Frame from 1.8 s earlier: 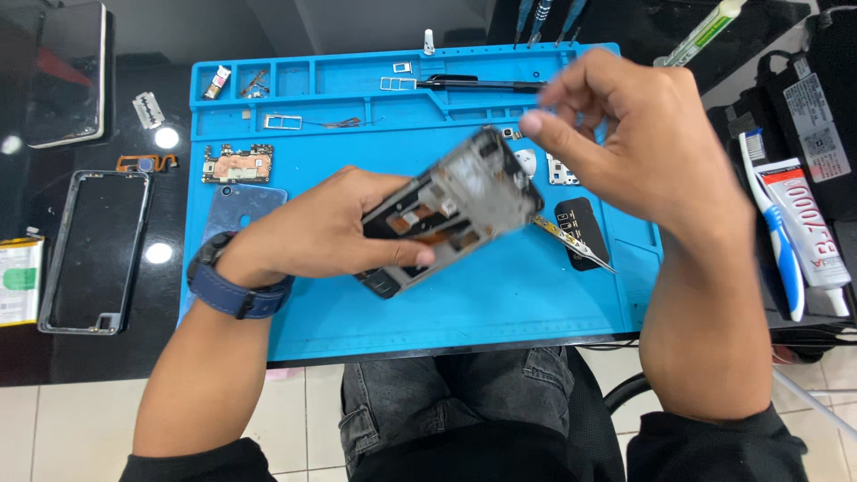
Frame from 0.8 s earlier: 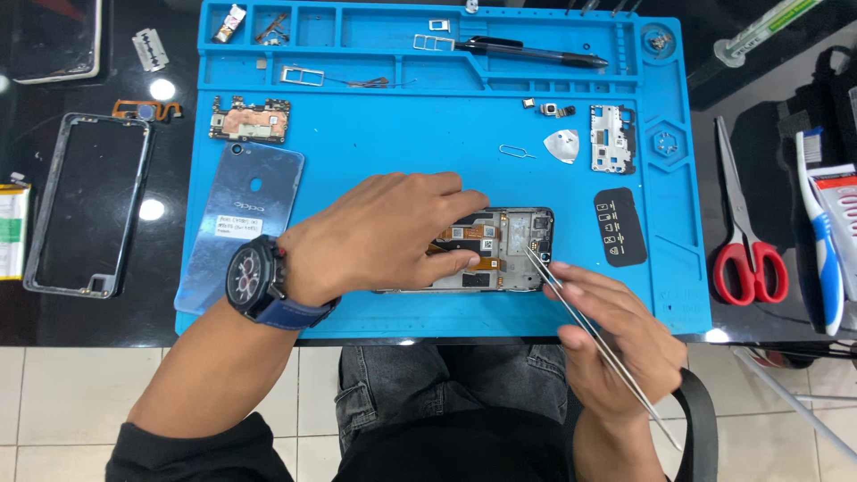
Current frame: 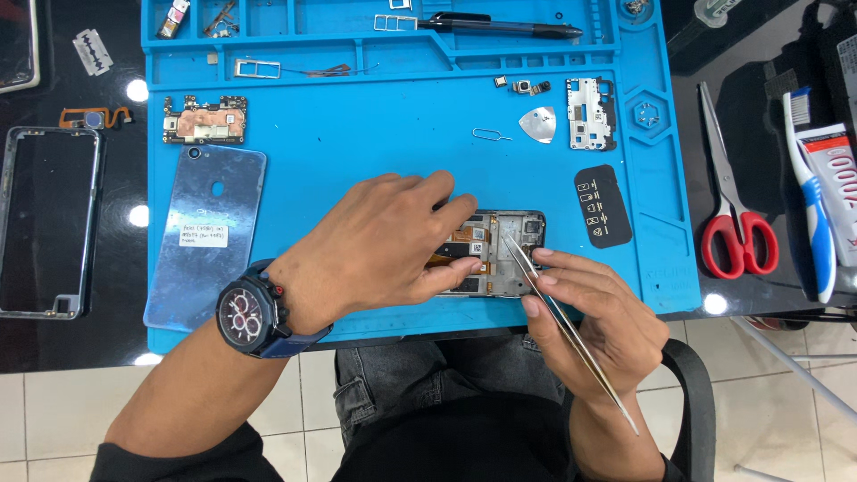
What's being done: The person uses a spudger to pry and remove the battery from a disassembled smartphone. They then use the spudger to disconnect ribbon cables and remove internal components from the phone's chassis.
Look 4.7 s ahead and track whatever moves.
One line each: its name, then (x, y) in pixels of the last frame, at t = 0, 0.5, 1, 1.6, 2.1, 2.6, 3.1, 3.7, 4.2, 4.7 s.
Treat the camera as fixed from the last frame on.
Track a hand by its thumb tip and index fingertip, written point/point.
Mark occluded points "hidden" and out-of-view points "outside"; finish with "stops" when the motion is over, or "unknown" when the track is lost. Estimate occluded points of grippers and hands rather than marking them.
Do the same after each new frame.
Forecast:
smartphone chassis with orange ribbon cables: (467, 253) (456, 262) (449, 260) (446, 260) (454, 255) (462, 259) (466, 271) stops
metal tweezers with yellow label: (573, 335) (579, 346) (568, 353) (591, 337) (566, 323) (578, 329) (578, 351) (579, 356) (559, 354) (566, 355)
left hand: (474, 267)/(462, 216) (497, 272)/(496, 266) (469, 271)/(462, 272) (448, 195)/(405, 222) (472, 307)/(470, 208) (468, 306)/(470, 219) (475, 329)/(475, 229) stops
right hand: (525, 293)/(543, 284) (528, 323)/(548, 308) (512, 324)/(527, 314) (547, 283)/(558, 274) (522, 269)/(522, 269) (528, 275)/(533, 273) (531, 294)/(535, 292) (530, 294)/(534, 294) (523, 298)/(523, 298) (528, 298)/(534, 302)

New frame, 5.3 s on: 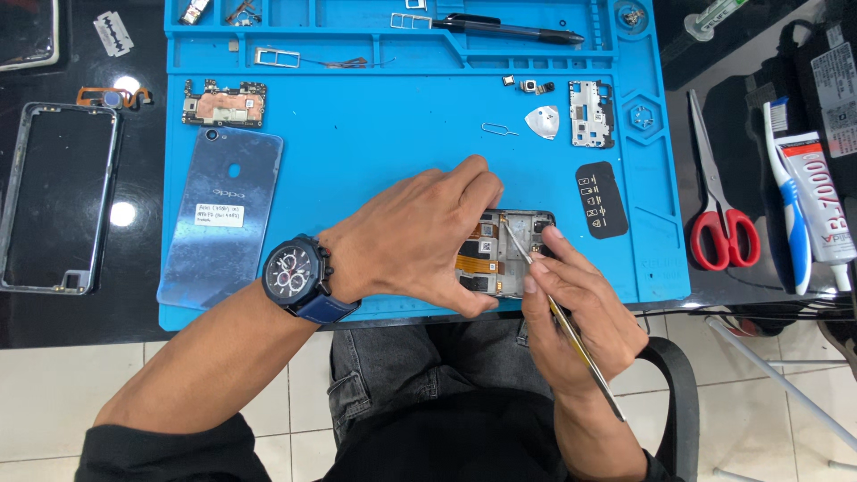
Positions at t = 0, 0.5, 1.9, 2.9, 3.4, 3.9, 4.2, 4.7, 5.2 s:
metal tweezers with yellow label: (564, 320) (556, 323) (552, 322) (598, 301) (622, 270) (606, 303) (557, 331) (619, 280) (623, 276)
right hand: (529, 276)/(535, 275) (528, 278)/(532, 273) (527, 275)/(525, 272) (548, 253)/(551, 246) (564, 239)/(569, 233) (555, 251)/(560, 249) (524, 263)/(528, 271) (559, 242)/(562, 238) (562, 244)/(568, 234)

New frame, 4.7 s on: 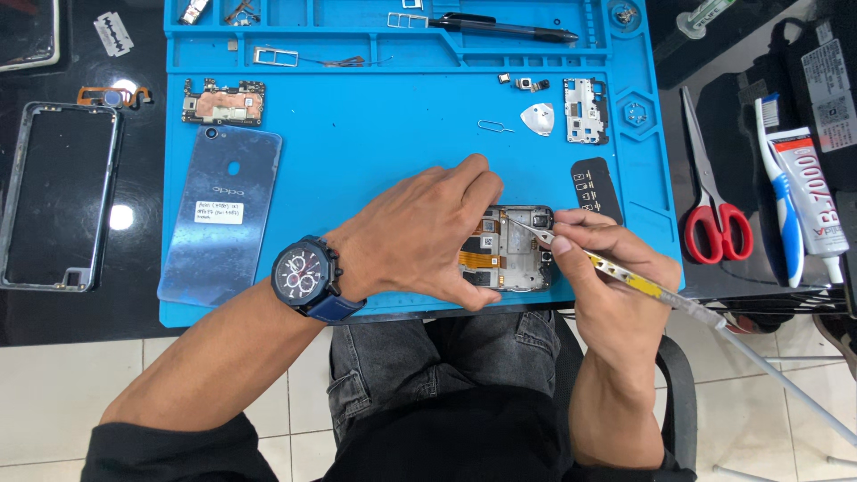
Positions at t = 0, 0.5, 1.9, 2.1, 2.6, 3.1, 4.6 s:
smartphone chassis with orange ribbon cables: (475, 248) (477, 249) (477, 250) (479, 251) (479, 250) (481, 250) (495, 239)
metal tweezers with yellow label: (616, 272) (619, 267) (609, 289) (611, 292) (614, 285) (623, 275) (632, 276)
left hand: (493, 304)/(482, 210) (493, 307)/(487, 211) (491, 305)/(484, 212) (493, 308)/(487, 212) (492, 305)/(486, 210) (492, 305)/(489, 209) (503, 297)/(503, 195)
right hand: (557, 235)/(560, 231) (559, 237)/(566, 227) (556, 251)/(560, 243) (561, 253)/(565, 247) (560, 245)/(562, 239) (567, 237)/(571, 232) (591, 252)/(594, 237)

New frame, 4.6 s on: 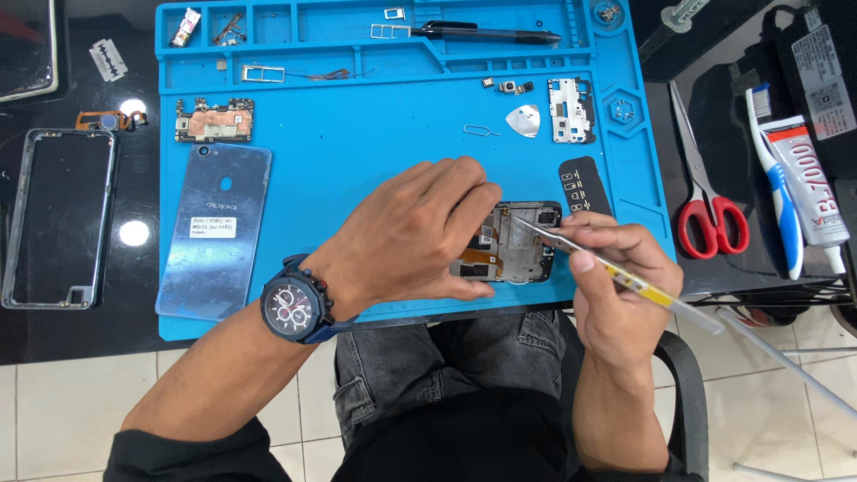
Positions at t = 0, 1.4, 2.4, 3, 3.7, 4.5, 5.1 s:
smartphone chassis with orange ribbon cables: (482, 242) (519, 254) (520, 258) (520, 263) (520, 264) (520, 262) (473, 246)
metal tweezers with yellow label: (619, 274) (621, 290) (624, 297) (620, 300) (616, 312) (619, 303) (633, 325)
left hand: (494, 300)/(486, 199) (505, 241)/(492, 236) (505, 239)/(494, 237) (497, 232)/(494, 240) (512, 238)/(499, 237) (510, 230)/(497, 234) (484, 306)/(486, 208)
right hand: (577, 252)/(581, 237) (581, 270)/(585, 262) (589, 276)/(589, 270) (585, 284)/(585, 278) (585, 294)/(590, 285) (589, 286)/(590, 277) (580, 314)/(583, 296)

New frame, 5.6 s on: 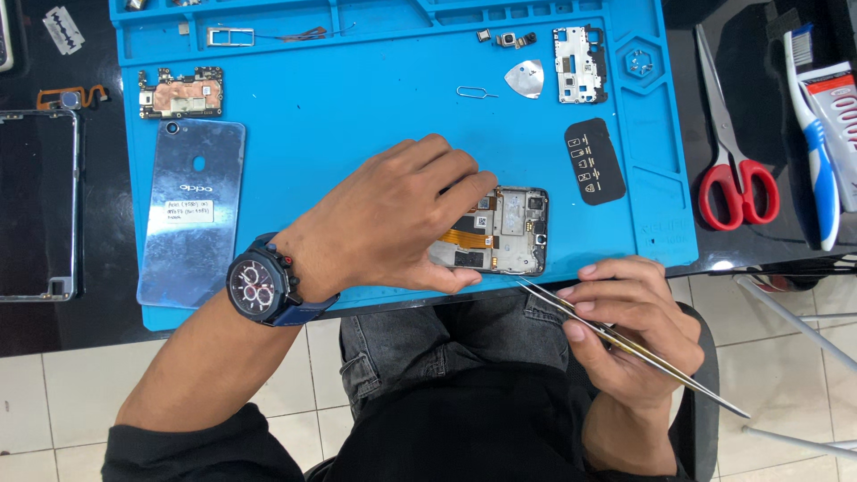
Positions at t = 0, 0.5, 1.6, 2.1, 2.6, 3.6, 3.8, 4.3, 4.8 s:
smartphone chassis with orange ribbon cables: (469, 230) (482, 234) (515, 252) (522, 256) (493, 222) (427, 242) (448, 261) (455, 267) (472, 261)
metal tweezers with yellow label: (632, 348) (618, 344) (615, 326) (622, 324) (634, 329) (534, 302) (568, 306) (576, 272) (565, 251)
left hand: (477, 283)/(485, 187) (478, 283)/(495, 188) (492, 272)/(509, 218) (500, 238)/(512, 224) (482, 265)/(507, 181) (478, 312)/(432, 204) (438, 359)/(303, 219) (418, 317)/(337, 239) (433, 315)/(390, 231)
right hand: (564, 313)/(579, 311) (550, 311)/(562, 305) (547, 302)/(554, 294) (543, 306)/(549, 301) (586, 310)/(575, 294) (462, 315)/(523, 250) (492, 331)/(532, 244) (519, 261)/(512, 220) (511, 218)/(501, 198)

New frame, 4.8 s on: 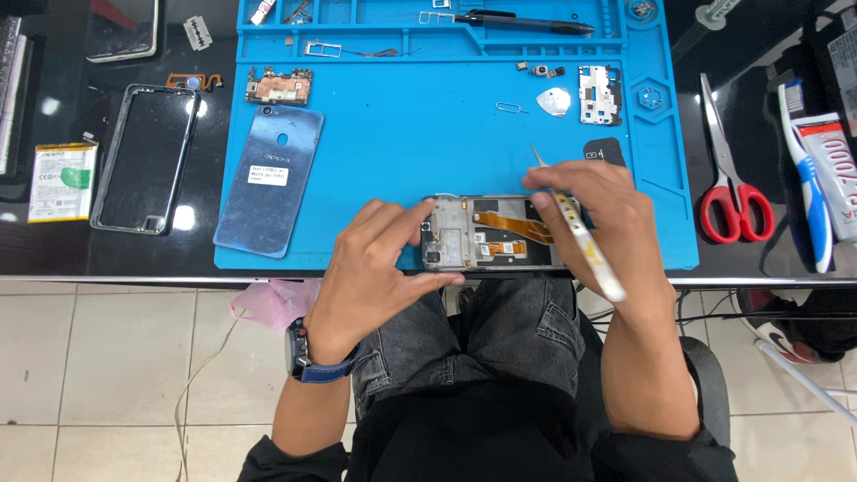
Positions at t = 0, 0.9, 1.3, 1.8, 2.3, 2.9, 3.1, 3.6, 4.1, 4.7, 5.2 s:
metal tweezers with yellow label: (578, 228) (530, 311) (517, 320) (519, 313) (508, 322) stops
left hand: (459, 283)/(432, 202) (490, 326)/(446, 212) (488, 318)/(449, 217) (489, 322)/(447, 219) stops
right hand: (535, 197)/(528, 180) (483, 283)/(496, 272) (479, 278)/(484, 273) (474, 276)/(484, 271) (473, 278)/(471, 268) (474, 281)/(470, 269) (472, 280)/(470, 268) (473, 278)/(473, 267) (470, 273)/(470, 261) stops

